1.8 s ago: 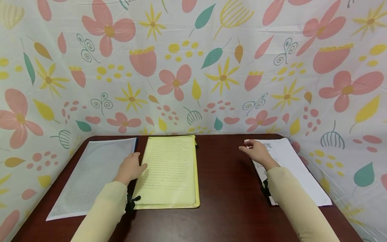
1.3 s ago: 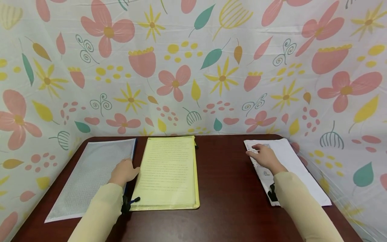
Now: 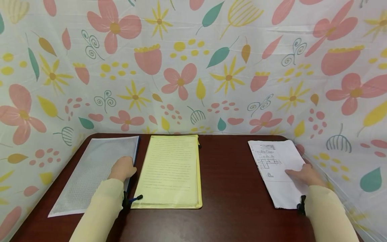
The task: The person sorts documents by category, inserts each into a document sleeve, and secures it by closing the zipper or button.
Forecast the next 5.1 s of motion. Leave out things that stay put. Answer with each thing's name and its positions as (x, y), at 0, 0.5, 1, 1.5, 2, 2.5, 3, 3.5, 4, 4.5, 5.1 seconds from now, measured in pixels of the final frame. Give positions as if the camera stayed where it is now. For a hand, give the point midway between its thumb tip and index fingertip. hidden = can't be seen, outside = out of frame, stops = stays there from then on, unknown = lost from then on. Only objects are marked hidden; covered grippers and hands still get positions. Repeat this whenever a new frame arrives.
translucent mesh document sleeve with blue zipper: (99, 173) (99, 173) (101, 172) (110, 167) (119, 166) (125, 166) (130, 165) (136, 166) (141, 166) (145, 166) (151, 166)
white printed paper documents: (284, 171) (281, 170) (277, 168) (268, 162) (260, 161) (250, 160) (242, 160) (234, 159) (226, 159) (217, 160) (210, 161)
left hand: (138, 171) (138, 169) (137, 166) (140, 161) (146, 161) (152, 161) (158, 161) (165, 162) (170, 162) (174, 162) (179, 162)
right hand: (303, 167) (305, 174) (312, 169) (299, 161) unknown

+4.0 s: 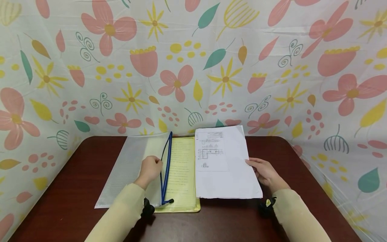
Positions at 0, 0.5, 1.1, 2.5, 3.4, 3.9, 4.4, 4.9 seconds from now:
translucent mesh document sleeve with blue zipper: (137, 169) (142, 169) (148, 169) (149, 170) stops
white printed paper documents: (224, 161) (215, 162) (208, 163) (201, 162) (195, 165) (190, 165) (187, 165) (183, 165)
left hand: (167, 164) (171, 164) (177, 164) (179, 165) stops
right hand: (252, 160) (242, 160) (236, 160) (230, 157) (226, 160) (223, 161) (220, 161) (216, 162)

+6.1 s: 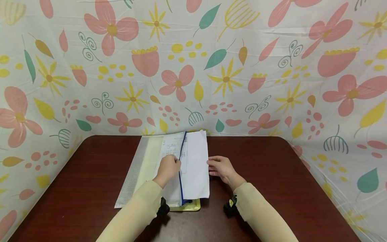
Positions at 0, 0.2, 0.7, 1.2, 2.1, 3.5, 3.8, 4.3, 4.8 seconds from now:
white printed paper documents: (180, 165) (180, 164) (178, 165) (175, 166) (171, 166) (166, 167) stops
right hand: (213, 160) (213, 160) (210, 160) (208, 161) (204, 161) (201, 161) stops

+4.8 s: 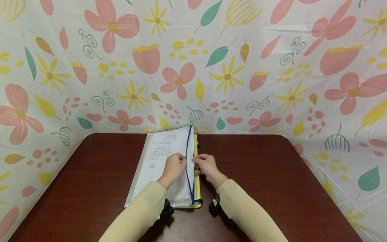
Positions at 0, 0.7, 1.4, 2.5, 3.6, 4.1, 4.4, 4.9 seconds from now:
translucent mesh document sleeve with blue zipper: (162, 167) (163, 167) (166, 169) (165, 168) (177, 166) (181, 167) stops
white printed paper documents: (165, 165) (166, 165) (167, 167) (166, 167) (177, 165) (181, 166) stops
left hand: (192, 160) (193, 161) (195, 162) (193, 159) (205, 158) (211, 163) (216, 177) (215, 185)
right hand: (199, 157) (199, 158) (200, 158) (201, 163) (217, 200) (223, 207) (224, 204) (223, 203)

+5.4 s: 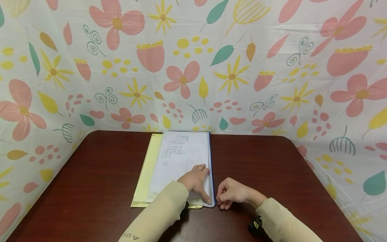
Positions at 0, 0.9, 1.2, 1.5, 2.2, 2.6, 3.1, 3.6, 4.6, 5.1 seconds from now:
right hand: (225, 202) (223, 193) (223, 190) (222, 188) (222, 183) (221, 180) (221, 178) (220, 174) (219, 166) (219, 162)

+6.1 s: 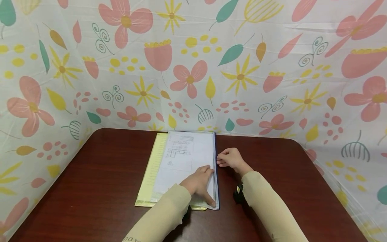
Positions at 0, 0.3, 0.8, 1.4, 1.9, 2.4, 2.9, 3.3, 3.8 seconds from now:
right hand: (224, 156) (224, 154) (224, 152) (223, 148) (223, 143) (222, 137) (222, 130) (222, 128) (220, 144)

